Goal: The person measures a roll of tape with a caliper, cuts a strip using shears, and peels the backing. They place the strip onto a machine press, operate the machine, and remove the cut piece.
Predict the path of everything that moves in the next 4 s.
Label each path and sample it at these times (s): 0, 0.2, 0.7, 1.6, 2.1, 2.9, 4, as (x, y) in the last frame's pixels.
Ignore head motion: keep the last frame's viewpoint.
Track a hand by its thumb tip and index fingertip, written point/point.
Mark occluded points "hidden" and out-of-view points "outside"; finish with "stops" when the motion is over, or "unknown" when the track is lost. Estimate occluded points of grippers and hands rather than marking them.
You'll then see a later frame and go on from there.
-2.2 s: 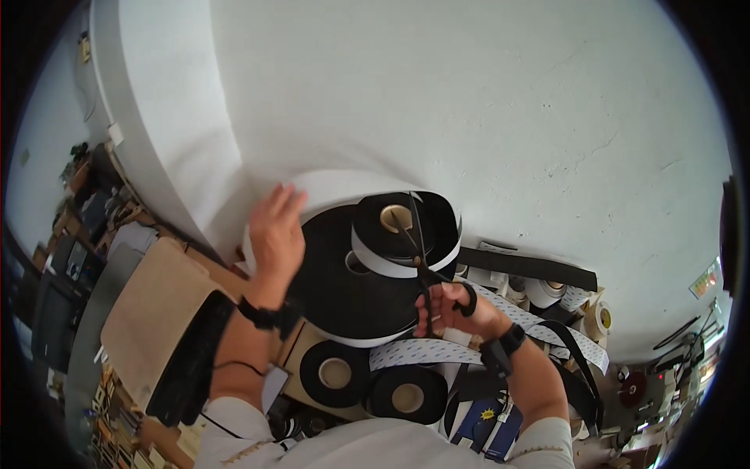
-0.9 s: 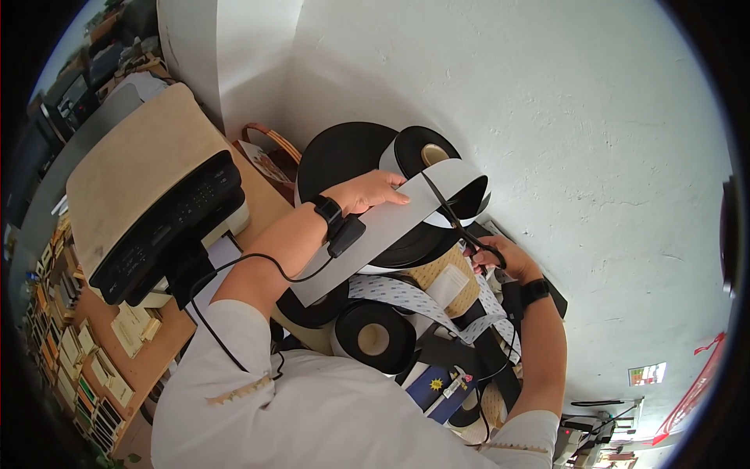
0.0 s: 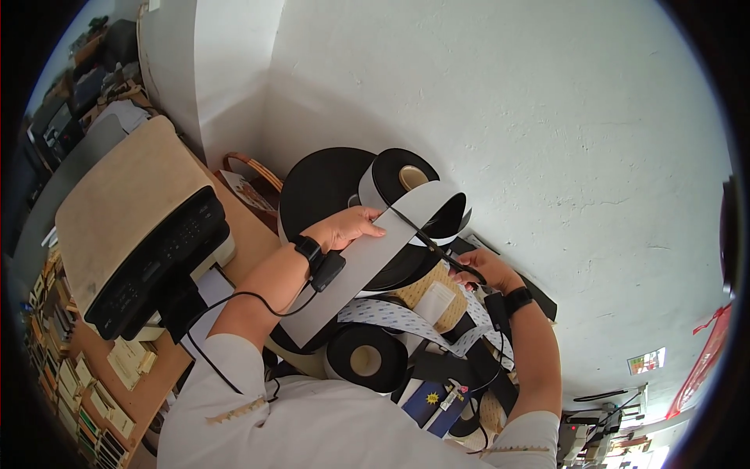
large black shears: (441, 253) (442, 263) (470, 379) outside outside hidden hidden
black tape strip: (349, 272) (354, 274) (506, 361) outside hidden hidden hidden
left hand: (384, 233)/(393, 226) (383, 240)/(392, 233) (476, 318)/(495, 299) outside outside unknown
right hand: (453, 278)/(451, 276) (450, 289)/(450, 285) (454, 407)/(452, 401) outside outside unknown

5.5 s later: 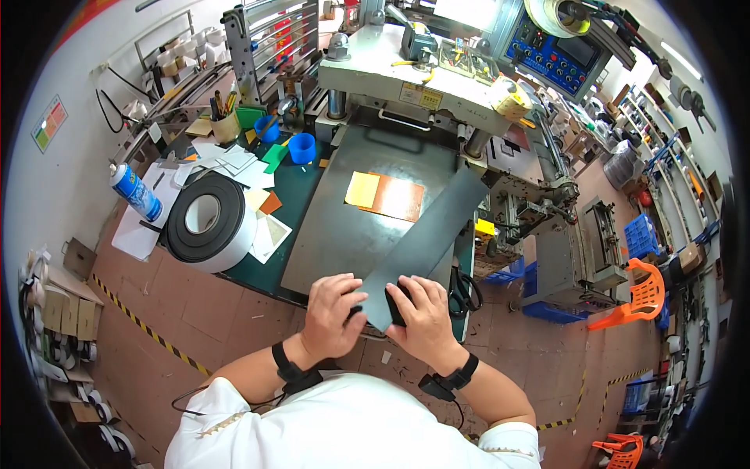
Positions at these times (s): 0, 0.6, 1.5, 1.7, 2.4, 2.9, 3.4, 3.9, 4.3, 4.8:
black tape strip: (422, 246) (407, 248) (438, 178) stops
black tape roll with white backing: (209, 222) (209, 222) (209, 222) (209, 222) (209, 222) (208, 216) (173, 168) (281, 268) (318, 226) (289, 225)
metal press tray with handle: (373, 223) (373, 223) (384, 218) (387, 198) (392, 158) stops
left hand: (363, 309)/(361, 295) (358, 327)/(359, 297) (365, 295)/(374, 288) (376, 259)/(384, 250) (392, 179)/(393, 165) (250, 250)/(223, 220) (192, 201)/(186, 165) (297, 270)/(288, 240) (350, 221)/(324, 205) (266, 241)/(295, 174)
right hand: (392, 323)/(394, 286) (362, 292)/(368, 262) (364, 324)/(368, 322) (372, 286)/(378, 287) (391, 198)/(393, 199) (340, 211)/(338, 201) (248, 248)/(254, 186) (333, 257)/(324, 270) (344, 264)/(354, 192) (391, 282)/(401, 233)

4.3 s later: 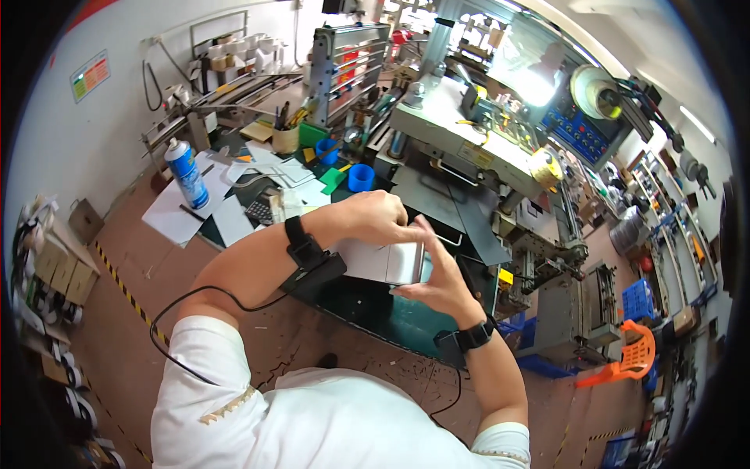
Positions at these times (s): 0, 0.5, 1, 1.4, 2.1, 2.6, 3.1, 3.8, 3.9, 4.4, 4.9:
black tape roll with white backing: (381, 250) (352, 244) (336, 248) (335, 248) (325, 246) (337, 246) (346, 256) (249, 213) (248, 215) (251, 225) (251, 225)
blue spray can: (187, 175) (187, 175) (187, 175) (187, 175) (187, 175) (187, 175) (187, 175) (187, 175) (187, 175) (197, 168) (213, 148)
left hand: (415, 250)/(388, 232) (336, 253)/(377, 200) (311, 260)/(352, 204) (307, 260)/(348, 201) (293, 260)/(331, 197) (321, 253)/(349, 189) (349, 280)/(378, 222) (224, 227)/(208, 179) (218, 227)/(196, 184) (210, 173)/(198, 157) (205, 160)/(196, 149)
right hand: (398, 287)/(420, 226) (431, 309)/(443, 268) (424, 308)/(433, 283) (430, 300)/(430, 299) (478, 319)/(476, 331) (494, 441)/(496, 444) (396, 329)/(396, 302) (397, 340)/(405, 308) (395, 340)/(403, 308) unknown

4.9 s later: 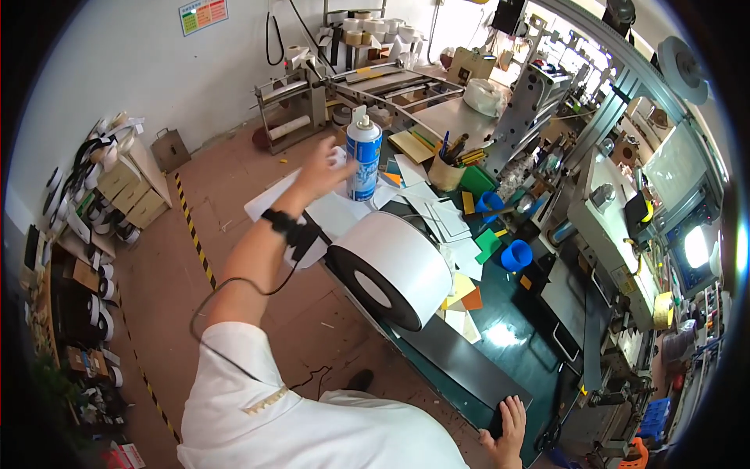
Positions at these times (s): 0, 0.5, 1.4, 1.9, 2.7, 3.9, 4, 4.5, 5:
large black shears: (555, 424) (555, 424) (555, 424) (555, 424) (555, 424) (552, 414) (549, 432) outside outside
black tape strip: (594, 342) (594, 342) (594, 342) (594, 342) (593, 355) (512, 376) (509, 373) (509, 413) outside
black tape roll with white backing: (389, 271) (404, 266) (304, 175) (281, 169) (331, 204) stops
left hand: (351, 168)/(338, 147) (355, 255)/(348, 203) (290, 182)/(285, 181) (272, 180)/(262, 168) (373, 289)/(379, 262) (539, 415)/(532, 422) (539, 414)/(531, 421) (523, 458)/(526, 456) outside
right hand: (482, 430)/(503, 404) (481, 433)/(504, 407) (494, 445)/(508, 434) (504, 448)/(516, 440) (585, 387)/(575, 391) (542, 442)/(548, 436) (538, 459)/(538, 453) outside outside

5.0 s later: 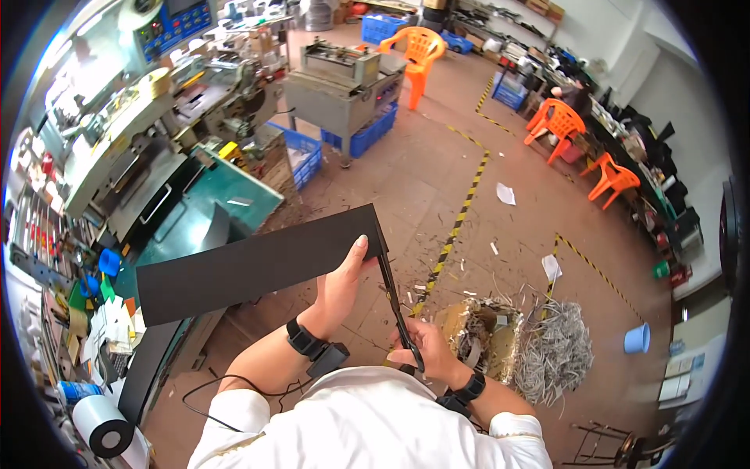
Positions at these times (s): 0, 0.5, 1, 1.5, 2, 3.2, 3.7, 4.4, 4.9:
large black shears: (396, 311) (499, 332) (532, 359) (470, 309) (276, 212) (234, 207) stops
black tape strip: (260, 265) (436, 290) (496, 298) (326, 325) (192, 356) (339, 307) (389, 316) (389, 300) (357, 319)
left hand: (363, 240)/(372, 235) (501, 283)/(503, 280) (536, 315)/(536, 314) (416, 307)/(421, 312) (270, 345)/(243, 317) (321, 348)/(304, 326) (360, 296)/(366, 293) (358, 286)/(362, 289) (340, 288)/(342, 292)
right hand: (387, 358)/(392, 341) (486, 375)/(489, 369) (514, 380)/(516, 382) (463, 343)/(468, 343) (296, 236)/(308, 223) (362, 265)/(353, 252) (386, 283)/(376, 266) (368, 265)/(362, 248) (348, 284)/(342, 281)

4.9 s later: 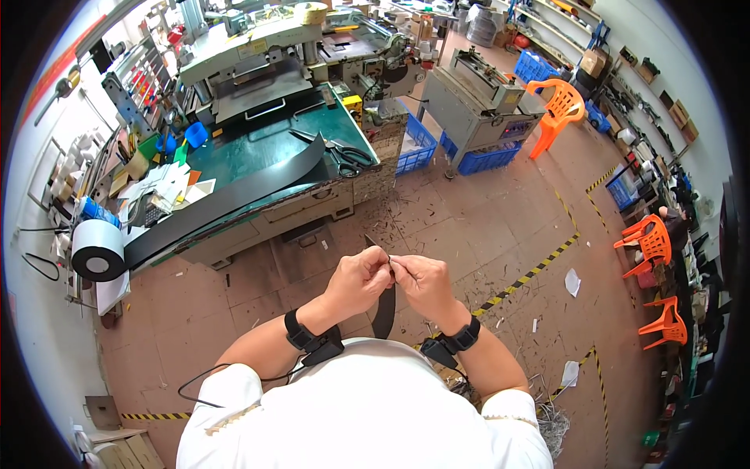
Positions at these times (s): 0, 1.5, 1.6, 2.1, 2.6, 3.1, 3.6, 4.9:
black tape strip: (384, 299) (375, 244) (382, 240) (401, 273) (407, 283) (404, 300) (368, 351) (157, 244)
white backing paper: hidden (402, 257) (426, 267) (485, 387) (493, 428) hidden hidden hidden
left hand: (387, 265)/(387, 270) (353, 240)/(354, 245) (354, 232)/(353, 238) (349, 222)/(345, 228) (375, 240)/(366, 247) (372, 264)/(372, 268) (346, 311)/(351, 308) (145, 255)/(138, 233)
right hand: (396, 265)/(393, 260) (416, 264)/(408, 264) (454, 284)/(447, 282) (506, 418)/(503, 417) (490, 432)/(484, 432) (487, 403)/(481, 406) (415, 332)/(402, 336) (362, 173)/(367, 166)

